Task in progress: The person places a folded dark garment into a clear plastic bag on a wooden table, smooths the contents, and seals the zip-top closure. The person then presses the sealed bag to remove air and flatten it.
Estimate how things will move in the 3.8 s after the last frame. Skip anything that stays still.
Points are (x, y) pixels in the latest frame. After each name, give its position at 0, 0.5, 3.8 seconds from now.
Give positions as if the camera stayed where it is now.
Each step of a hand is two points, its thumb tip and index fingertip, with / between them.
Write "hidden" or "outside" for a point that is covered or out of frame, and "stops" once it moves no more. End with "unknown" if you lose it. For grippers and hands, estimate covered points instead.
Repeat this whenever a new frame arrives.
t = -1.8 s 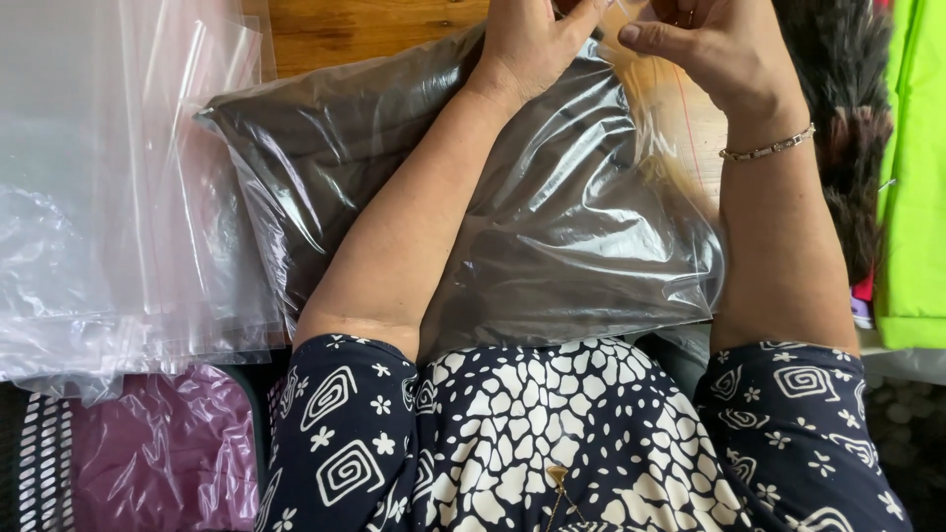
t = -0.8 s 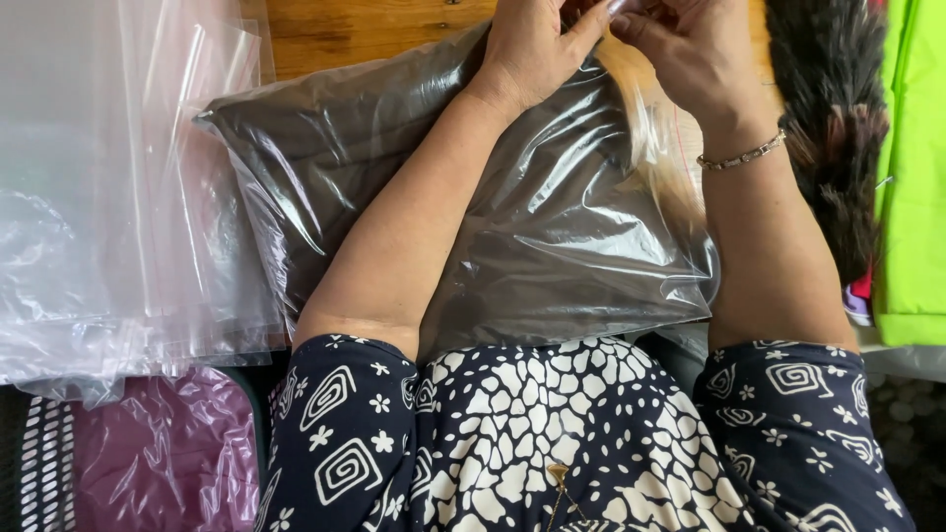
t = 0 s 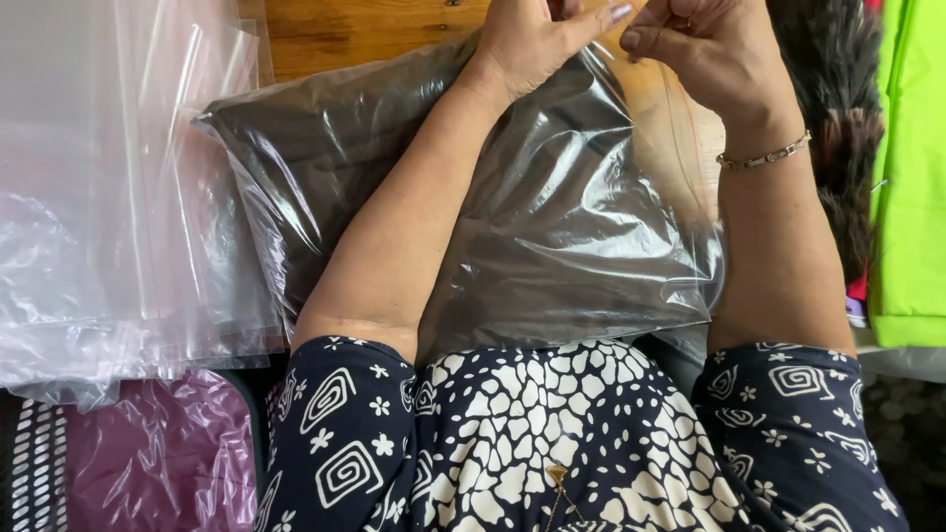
clear zip bag containing a dark folded garment: (477, 202) (477, 203) (422, 128)
right hand: (620, 37)/(627, 40) (626, 33)/(631, 25) (644, 250)/(654, 274)

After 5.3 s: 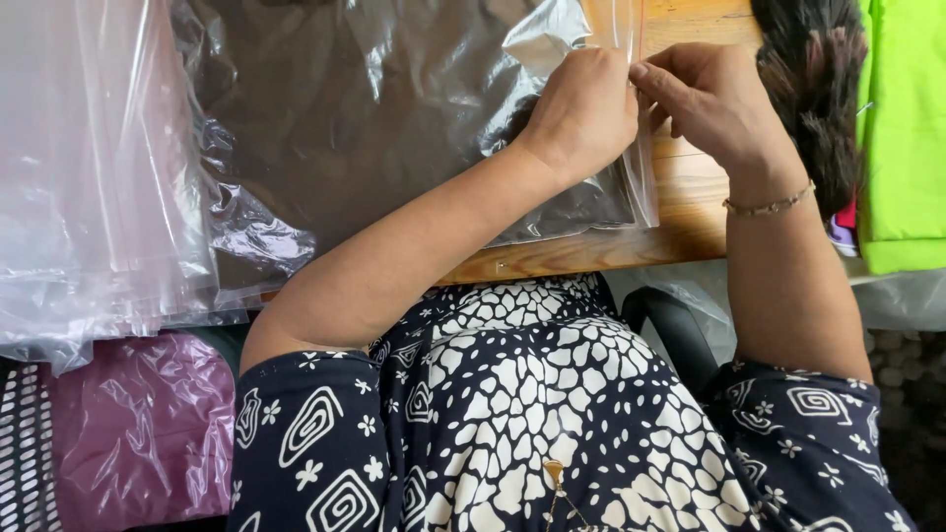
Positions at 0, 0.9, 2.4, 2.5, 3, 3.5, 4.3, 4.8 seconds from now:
left hand: (625, 85)/(616, 103) (567, 40)/(586, 43) (577, 51)/(588, 51) (594, 49)/(593, 51) (562, 53)/(582, 50) (581, 47)/(583, 52) (627, 61)/(580, 51) unknown
right hand: (638, 71)/(638, 87) (643, 94)/(673, 105) (687, 65)/(641, 17) (676, 65)/(629, 9) (681, 63)/(639, 20) (654, 65)/(633, 26) (688, 262)/(647, 204) (670, 215)/(675, 215)

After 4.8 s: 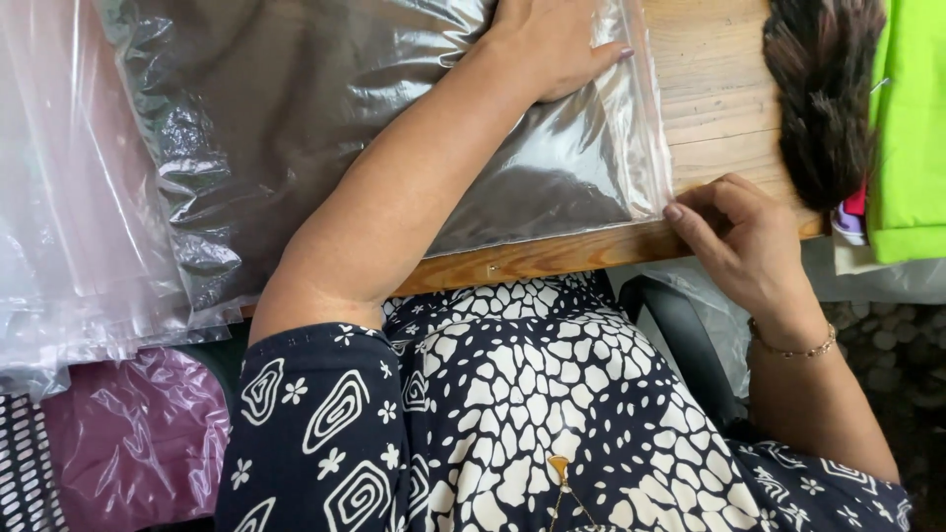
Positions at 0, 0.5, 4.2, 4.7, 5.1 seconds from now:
right hand: (671, 210)/(676, 209) (672, 205)/(679, 208) (639, 94)/(651, 113) (641, 69)/(658, 93) (647, 54)/(655, 75)

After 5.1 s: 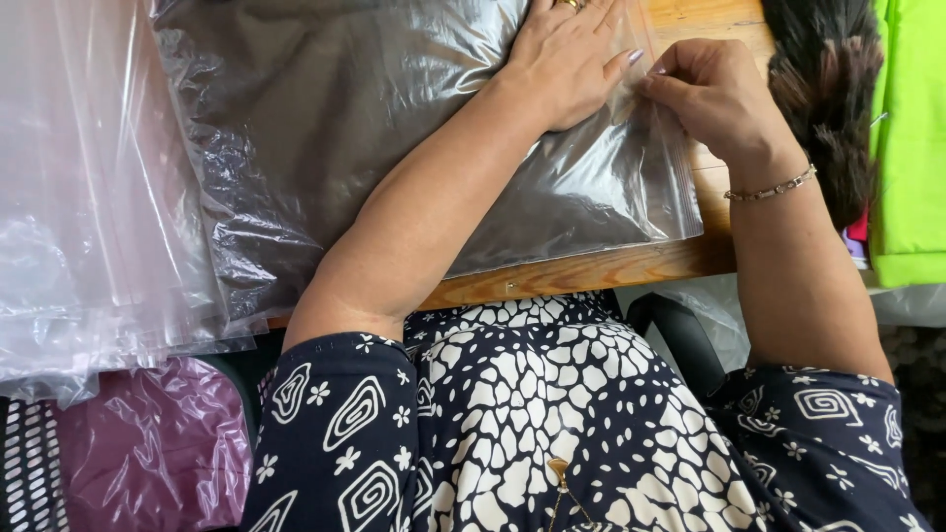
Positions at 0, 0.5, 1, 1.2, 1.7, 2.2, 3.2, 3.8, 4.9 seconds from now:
clear zip bag containing a dark folded garment: (406, 118) (410, 120) (420, 119) (419, 125) (422, 128) (419, 131) (421, 129) (427, 130) (431, 133)
left hand: (636, 52)/outside (638, 48)/outside (640, 63)/outside (640, 77)/outside (653, 89)/outside (655, 91)/outside (659, 98)/outside (667, 102)/outside (688, 117)/outside
right hand: (647, 82)/(655, 101) (643, 61)/(653, 82) (651, 52)/(657, 73) (653, 57)/(665, 77) (663, 45)/(662, 57) (655, 12)/(663, 31) outside/(664, 29) outside/(662, 7) outside

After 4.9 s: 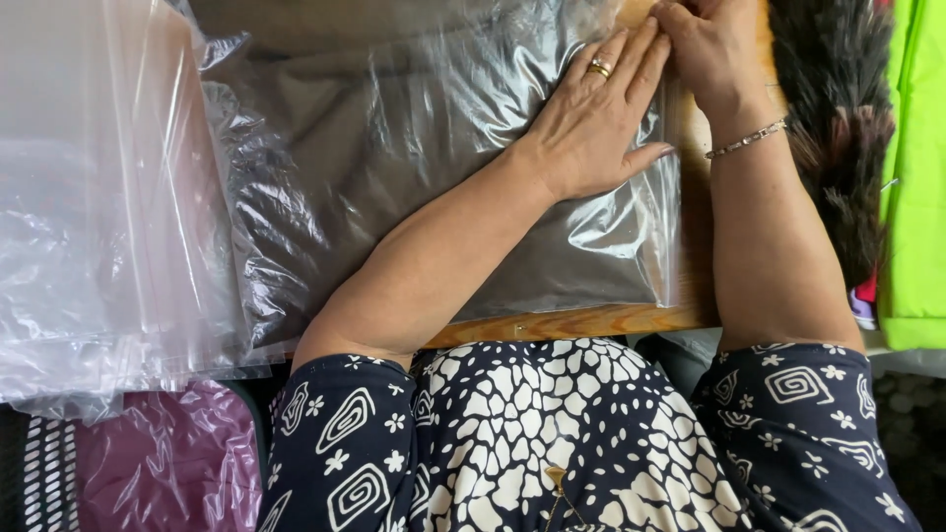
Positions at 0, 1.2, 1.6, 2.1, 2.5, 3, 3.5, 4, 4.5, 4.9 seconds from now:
clear zip bag containing a dark folded garment: (435, 160) (454, 157) (455, 154) (444, 145) (429, 137) (525, 131) (539, 135) (554, 141) (572, 149) (584, 156)
dark feather duster: (840, 120) (840, 120) (840, 120) (840, 120) (840, 120) (840, 120) (840, 120) (840, 120) (840, 120) (866, 85)
left hand: (670, 147)/(670, 45) (720, 251)/(662, 218) (725, 227)/(682, 208) (576, 113)/(591, 88) (567, 98)/(578, 68) (547, 139)/(515, 55) (556, 153)/(545, 64) (529, 162)/(508, 43) (577, 175)/(538, 59) (557, 126)/(517, 67)
right hand: (661, 10)/(677, 19) outside/(716, 15) outside (667, 68)/(682, 98) (603, 168)/(633, 174) (575, 208)/(599, 119) (566, 225)/(576, 140) (552, 195)/(543, 109) (553, 114)/(552, 30) outside/(831, 4)

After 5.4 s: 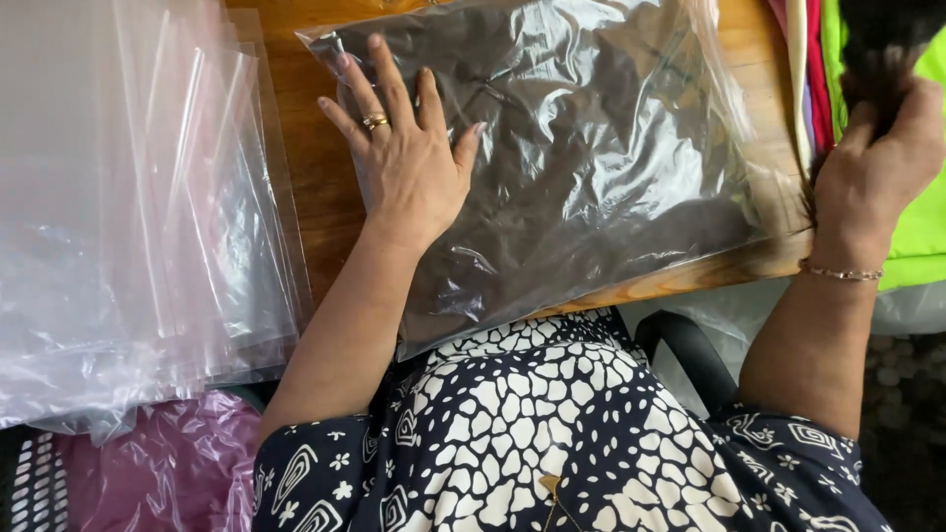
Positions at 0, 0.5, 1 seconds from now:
dark feather duster: (884, 52) (682, 88) (646, 91)
left hand: (489, 123)/(430, 58) (506, 144)/(464, 68) (275, 61)/(342, 17)
right hand: (861, 109)/(871, 91) (727, 137)/(712, 103) (688, 133)/(692, 98)

